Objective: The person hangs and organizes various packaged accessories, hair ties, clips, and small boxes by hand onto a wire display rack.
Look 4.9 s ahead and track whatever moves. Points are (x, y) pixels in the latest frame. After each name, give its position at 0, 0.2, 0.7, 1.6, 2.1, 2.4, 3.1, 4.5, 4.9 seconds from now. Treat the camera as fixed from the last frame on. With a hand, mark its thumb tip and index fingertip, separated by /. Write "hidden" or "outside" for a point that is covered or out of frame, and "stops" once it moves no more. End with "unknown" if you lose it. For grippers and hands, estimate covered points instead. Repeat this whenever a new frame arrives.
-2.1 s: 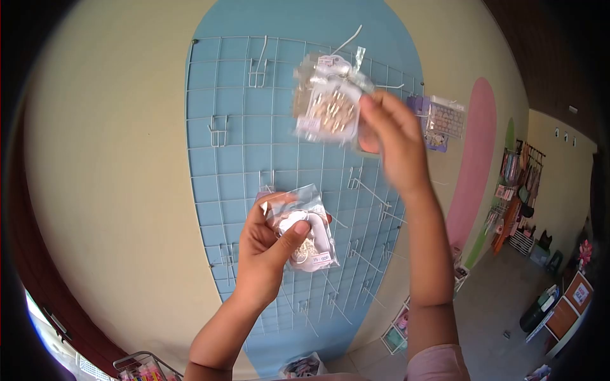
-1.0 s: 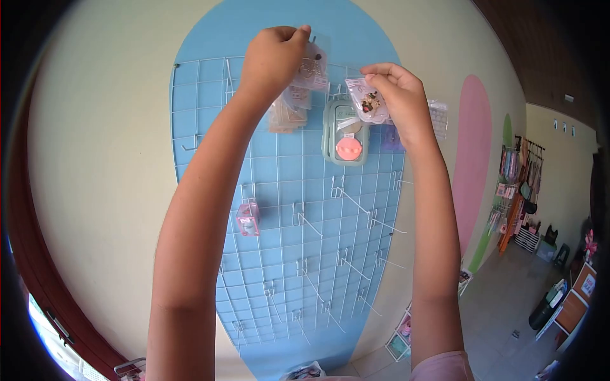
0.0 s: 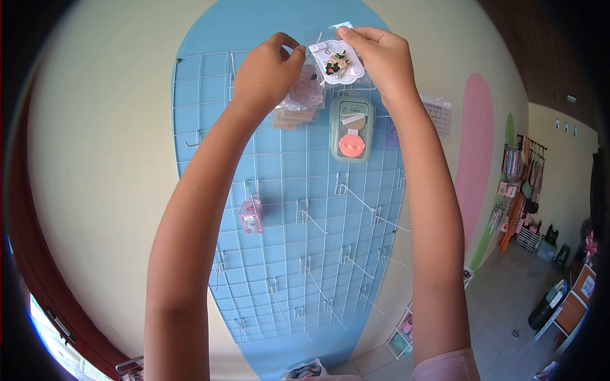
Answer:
white plastic bag of accessories: (305, 371) (305, 371) (305, 371) (305, 371) (305, 371) (305, 371) (305, 371) (297, 380) (298, 380)
left hand: (301, 51)/(291, 50) (301, 51)/(293, 49) (305, 37)/(291, 47) (201, 211)/(216, 188) outside outside outside outside outside
right hand: (341, 32)/(342, 38) (340, 32)/(342, 39) (332, 36)/(336, 43) (401, 196)/(382, 180) outside outside outside/(312, 377) outside outside

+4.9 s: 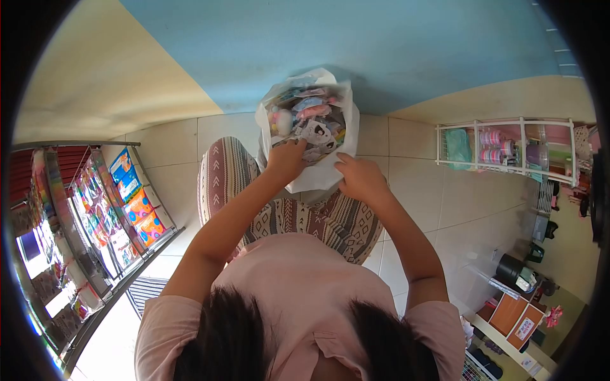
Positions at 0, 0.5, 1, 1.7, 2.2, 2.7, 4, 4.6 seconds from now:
small pink box with green item: hidden hidden hidden hidden (342, 156) (348, 171) hidden hidden
left hand: (303, 162)/(300, 148) (307, 167)/(302, 150) (309, 168)/(309, 156) (306, 123)/(311, 106) (329, 101)/(325, 91) (303, 124)/(318, 125) unknown
right hand: (346, 180)/(342, 171) (342, 197)/(340, 188) (341, 195)/(340, 187) (330, 138)/(339, 107) (323, 130)/(312, 121) (332, 113)/(321, 127) unknown

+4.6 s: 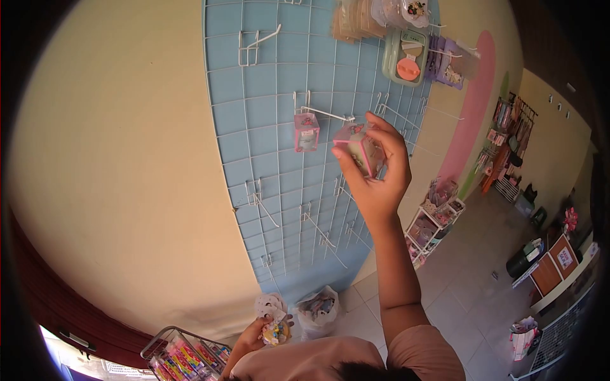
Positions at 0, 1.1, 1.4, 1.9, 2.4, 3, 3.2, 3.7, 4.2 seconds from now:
small pink box with green item: (360, 150) (346, 146) (329, 142) (322, 144) stops
yellow round mirror on card: (274, 331) (243, 288) (247, 270) (260, 284) (269, 273) (268, 270) (264, 268) (231, 217) (323, 74)
colorful charms on white cards: (275, 319) (237, 280) (239, 259) (259, 270) (270, 252) (279, 252) (286, 252) (287, 237) (335, 129)
left hand: (271, 319)/(284, 314) (227, 274)/(241, 257) (229, 252)/(238, 232) (247, 260)/(246, 242) (245, 253)/(254, 235) (243, 256)/(259, 240) (237, 256)/(253, 241) (206, 192)/(242, 176) (195, 127)/(225, 102)
right hand: (340, 151)/(373, 132) (331, 146)/(358, 117) (314, 150)/(353, 122) (257, 271)/(271, 235) (272, 234)/(281, 218) (280, 236)/(284, 219) (292, 233)/(290, 218) (278, 205)/(288, 206) (344, 48)/(359, 41)

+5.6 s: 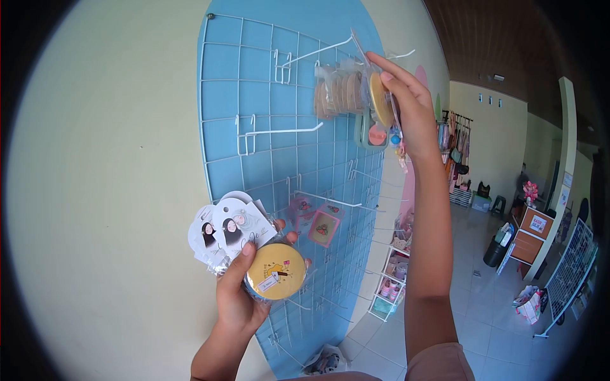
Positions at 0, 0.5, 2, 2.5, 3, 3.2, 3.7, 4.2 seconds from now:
yellow round mirror on card: (379, 97) (300, 110) (287, 116) stops
yellow round mirror on card: (274, 269) (284, 254) (318, 237) (380, 176) (382, 103) (352, 104) (278, 122) (278, 122)
blue round mirror on card: hidden hidden (294, 259) (286, 248) (278, 254) (280, 255) (282, 252) (350, 153)
white patterned round mirror on card: hidden hidden (270, 238) (249, 245) (243, 250) (242, 248) (248, 243) (288, 237)
colorful charms on white cards: (397, 134) (336, 148) (362, 250) (398, 205) (404, 141) (380, 148) (377, 185) (398, 191)
left hand: (249, 244)/(259, 210) (264, 225)/(281, 203) (296, 228)/(282, 195) (279, 235)/(275, 197) (271, 240)/(267, 201) (271, 241)/(267, 202) (284, 237)/(281, 203) (228, 207)/(280, 180)
right hand: (384, 74)/(371, 57) (311, 100)/(311, 80) (315, 196)/(328, 179) (391, 134)/(386, 141) (382, 75)/(376, 89) (358, 77)/(354, 91) (370, 118)/(365, 122) (375, 104)/(369, 114)

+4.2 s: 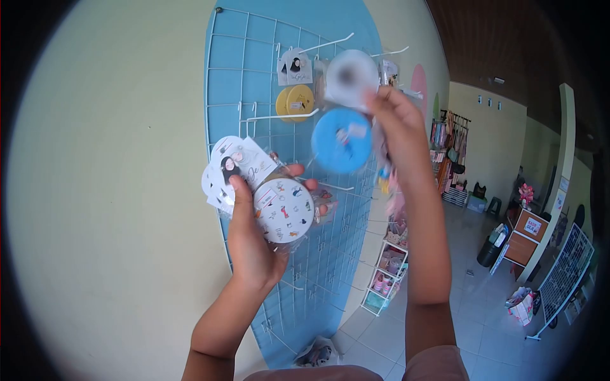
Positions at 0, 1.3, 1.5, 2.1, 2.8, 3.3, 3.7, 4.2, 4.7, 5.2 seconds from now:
blue round mirror on card: (342, 136) (285, 105) stops
white patterned round mirror on card: (283, 209) (290, 212) (344, 139) (370, 90) (291, 106) stops
blue round mirror on card: hidden hidden (267, 211) (262, 212) (299, 219) (358, 88) (308, 100) (296, 105) stops
yellow round mirror on card: hidden hidden hidden hidden (252, 204) (270, 207) (287, 205) (303, 195) (367, 94) (307, 104)
white patterned round mirror on card: hidden hidden hidden hidden hidden hidden hidden (262, 200) (281, 214) (304, 209)
colorful charms on white cards: (386, 172) (333, 233) (380, 179) (387, 128) (342, 232) (384, 117) (344, 128) (346, 214) (385, 132) (372, 178)
left hand: (230, 178)/(278, 157) (254, 169)/(267, 157) (226, 173)/(261, 156) (220, 181)/(248, 162) (265, 176)/(274, 163) (227, 177)/(276, 162) (257, 170)/(279, 158) (257, 172)/(276, 159) (240, 176)/(283, 157) (288, 173)/(315, 168)
right hand: (366, 93)/(361, 102) (294, 170)/(305, 164) (358, 94)/(361, 91) (362, 60)/(355, 66) (299, 174)/(311, 171) (364, 52)/(358, 61) (330, 72)/(328, 81) (310, 150)/(317, 149) (368, 62)/(359, 72) (364, 109)/(355, 109)

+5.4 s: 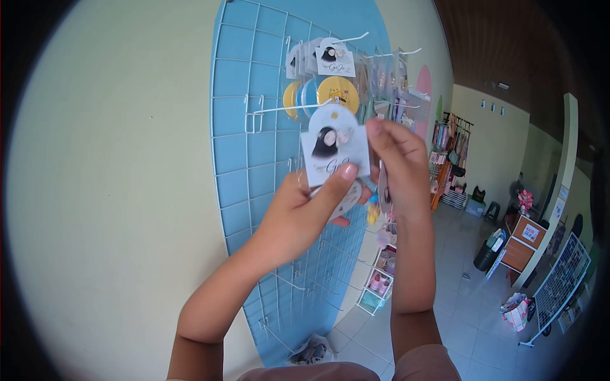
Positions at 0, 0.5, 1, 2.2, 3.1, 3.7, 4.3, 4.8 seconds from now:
white patterned round mirror on card: (338, 193) (377, 116) (363, 99) (371, 95) (341, 101) (341, 101) (341, 101) hidden
colorful charms on white cards: (378, 199) (398, 159) (386, 127) (386, 123) (382, 77) (369, 78) (347, 84) hidden
left hand: (348, 160)/(363, 171) (346, 158)/(349, 153) (270, 233)/(278, 226) (245, 248)/(256, 245) (255, 255)/(268, 254) (252, 255)/(264, 255) (248, 265)/(258, 265) (226, 298)/(237, 301)
right hand: (375, 124)/(356, 129) (395, 65)/(380, 71) (377, 57)/(369, 61) (378, 46)/(368, 54) (399, 20)/(383, 30) (379, 25)/(371, 33) (380, 92)/(376, 93) (438, 227)/(435, 224)

